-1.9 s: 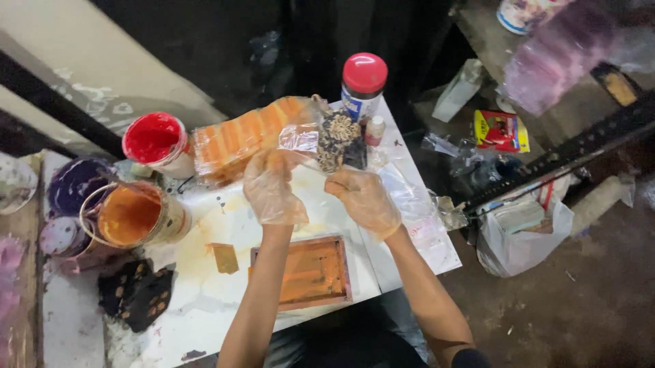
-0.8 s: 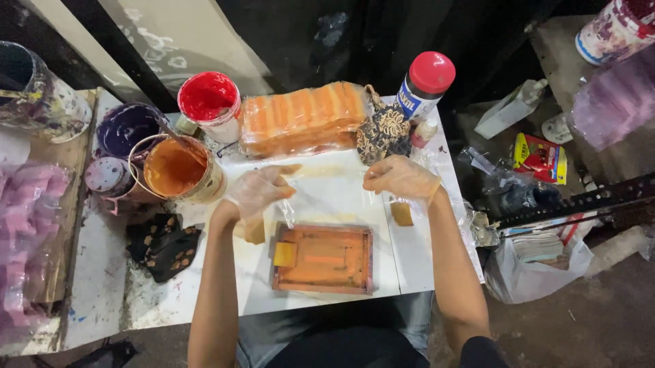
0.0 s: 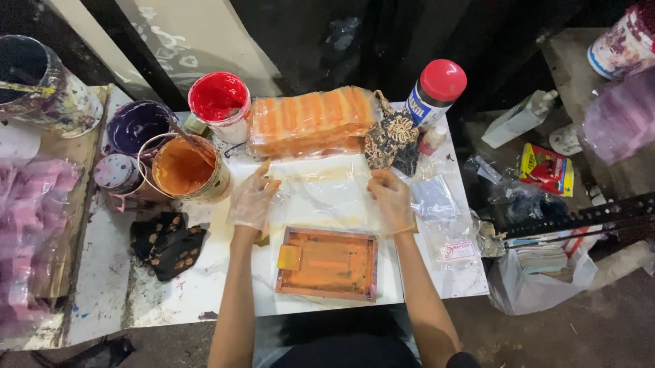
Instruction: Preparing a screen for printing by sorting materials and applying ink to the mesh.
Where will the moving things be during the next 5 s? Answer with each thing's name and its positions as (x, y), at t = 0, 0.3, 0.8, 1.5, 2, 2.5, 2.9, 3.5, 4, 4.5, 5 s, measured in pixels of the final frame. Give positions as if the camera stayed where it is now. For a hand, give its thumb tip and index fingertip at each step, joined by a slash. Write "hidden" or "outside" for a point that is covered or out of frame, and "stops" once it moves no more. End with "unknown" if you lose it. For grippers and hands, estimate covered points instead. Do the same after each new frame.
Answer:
left hand: (283, 181)/(269, 165) (281, 186)/(271, 169) (283, 185)/(269, 170) (266, 185)/(257, 173) (269, 186)/(256, 175) (278, 189)/(264, 179) (280, 195)/(262, 176) (276, 193)/(260, 177) (251, 169)/(256, 189) (282, 153)/(295, 153) (248, 142)/(257, 150)
right hand: (369, 184)/(370, 174) (375, 180)/(373, 173) (380, 192)/(383, 179) (380, 194)/(383, 179) (379, 190)/(380, 177) (378, 191)/(379, 178) (367, 189)/(379, 171) (376, 189)/(384, 173) (386, 173)/(378, 191) (332, 180)/(304, 168) (307, 233)/(313, 230)

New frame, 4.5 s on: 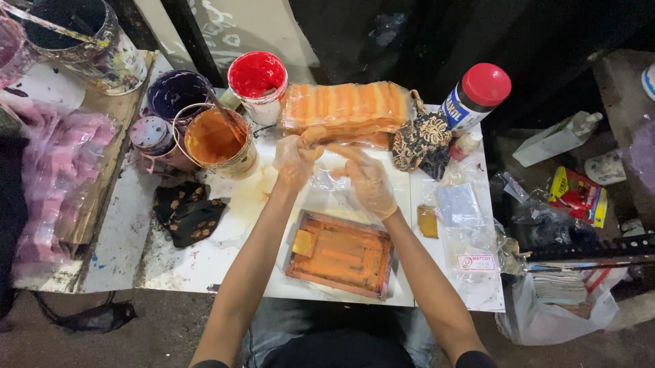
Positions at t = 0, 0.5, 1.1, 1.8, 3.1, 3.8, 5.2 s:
orange-inked screen printing frame: (341, 255) (340, 254) (353, 232) (341, 147) (328, 130) (330, 145) (292, 183)
yellow squeegee: (304, 242) (304, 242) (317, 202) (341, 104) (350, 83) (355, 87) (303, 141)
left hand: (311, 137)/(324, 139) (279, 122)/(287, 129) (271, 119)/(278, 123) (317, 127)/(319, 117) (318, 113)/(300, 84) (309, 138)/(297, 144) (276, 176)/(267, 178)
right hand: (359, 167)/(332, 152) (324, 221)/(330, 219) (350, 195)/(357, 198) (372, 134)/(370, 135) (349, 88)/(354, 75) (353, 91)/(361, 81) (304, 145)/(307, 140)

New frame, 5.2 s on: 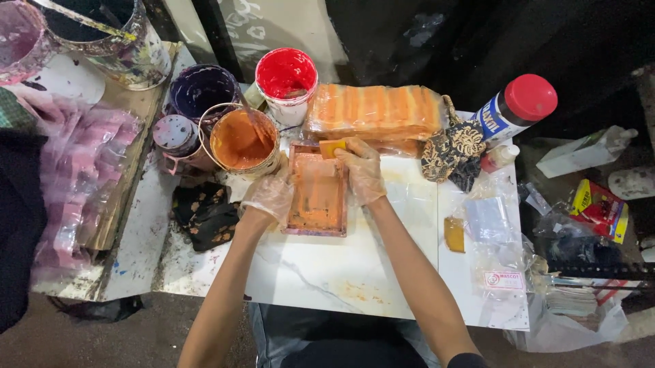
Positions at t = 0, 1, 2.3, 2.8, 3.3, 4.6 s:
yellow squeegee: (333, 148) (313, 188) (330, 163) (318, 197) (314, 217) (312, 188)
left hand: (300, 182)/(290, 183) (300, 180)/(291, 185) (297, 184)/(296, 180) (296, 182)/(293, 178) (297, 178)/(293, 167) (298, 178)/(295, 180)
right hand: (332, 151)/(335, 146) (317, 186)/(316, 189) (328, 167)/(330, 173) (314, 189)/(325, 196) (324, 215)/(322, 222) (314, 188)/(312, 191)

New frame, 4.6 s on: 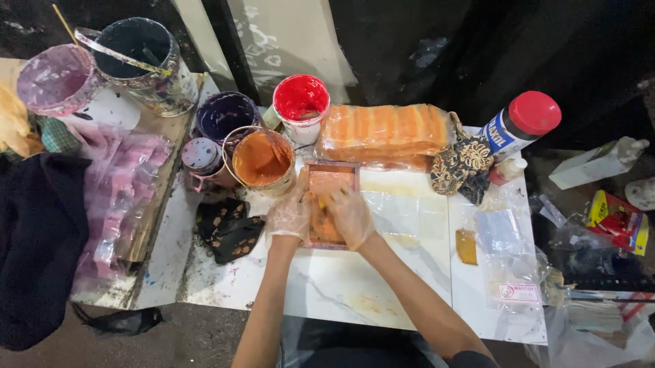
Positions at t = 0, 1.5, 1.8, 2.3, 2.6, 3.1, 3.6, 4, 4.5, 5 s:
yellow squeegee: (323, 202) (323, 210) (333, 202) (322, 228) (327, 183) (327, 233) (336, 172) stops
left hand: (311, 193)/(307, 195) (311, 195)/(308, 194) (311, 194)/(309, 199) (307, 196)/(308, 195) (306, 198)/(306, 198) (311, 196)/(308, 202) (311, 198)/(307, 209) (313, 194)/(307, 201) (309, 194)/(305, 179) (313, 188)/(308, 179)
right hand: (326, 202)/(324, 205) (323, 212)/(322, 215) (332, 198)/(344, 200) (326, 228)/(328, 233) (327, 186)/(333, 191) (329, 225)/(331, 232) (341, 174)/(338, 179) (346, 162)/(348, 154) (358, 176)/(355, 172) (371, 177)/(365, 172)

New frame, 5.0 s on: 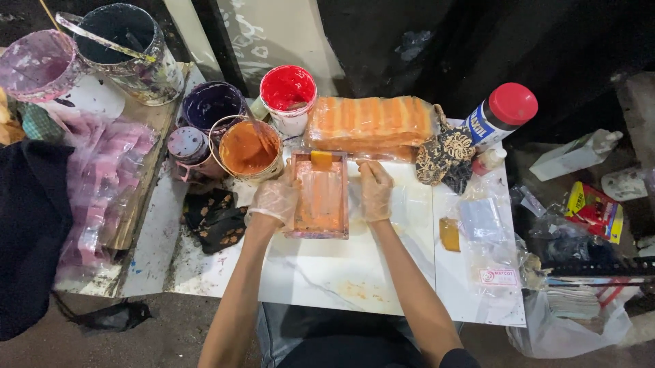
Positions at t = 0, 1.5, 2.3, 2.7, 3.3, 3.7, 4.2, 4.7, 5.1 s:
orange-inked screen printing frame: (318, 194) (376, 145) (376, 155) (356, 191) (339, 204) stops
yellow squeegee: (321, 160) (384, 95) (389, 106) (368, 147) (346, 165) stops
left hand: (302, 179)/(298, 170) (324, 155)/(321, 148) (328, 141)/(332, 125) (301, 181)/(298, 169) (307, 187)/(296, 171) (307, 188)/(296, 172) (306, 188)/(296, 173) (296, 174)/(292, 175) (317, 198)/(315, 193)
right hand: (359, 168)/(353, 163) (433, 127)/(436, 117) (410, 177)/(414, 193) (385, 208)/(388, 223) (364, 217)/(371, 232) (367, 218)/(371, 232) (359, 215)/(367, 225) (367, 177)/(366, 169) (345, 168)/(344, 157)

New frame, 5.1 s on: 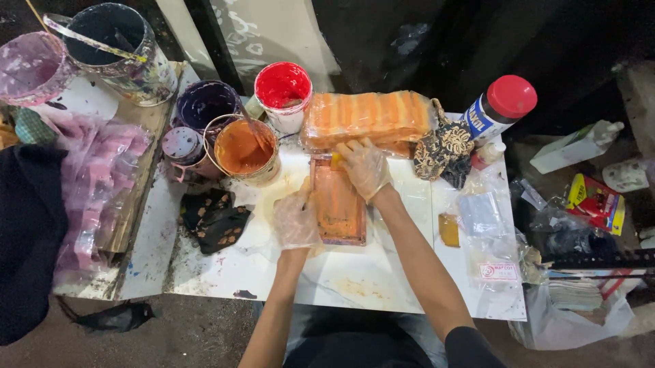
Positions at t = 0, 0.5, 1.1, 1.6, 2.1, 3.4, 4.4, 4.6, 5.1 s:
yellow squeegee: (338, 159) (343, 183) (330, 177) (336, 217) (331, 219) (339, 188) (333, 199) (334, 220) (332, 197)
left hand: (313, 196)/(311, 191) (309, 201)/(310, 187) (313, 196)/(316, 180) (311, 195)/(303, 204) (313, 196)/(310, 199) (317, 185)/(309, 192) (321, 158)/(314, 175) (319, 153)/(313, 173) (318, 173)/(314, 171)
right hand: (340, 164)/(339, 154) (338, 185)/(340, 188) (331, 181)/(331, 179) (339, 211)/(345, 222) (335, 220)/(334, 222) (342, 189)/(341, 190) (335, 197)/(338, 207) (337, 218)/(343, 226) (334, 197)/(335, 200)

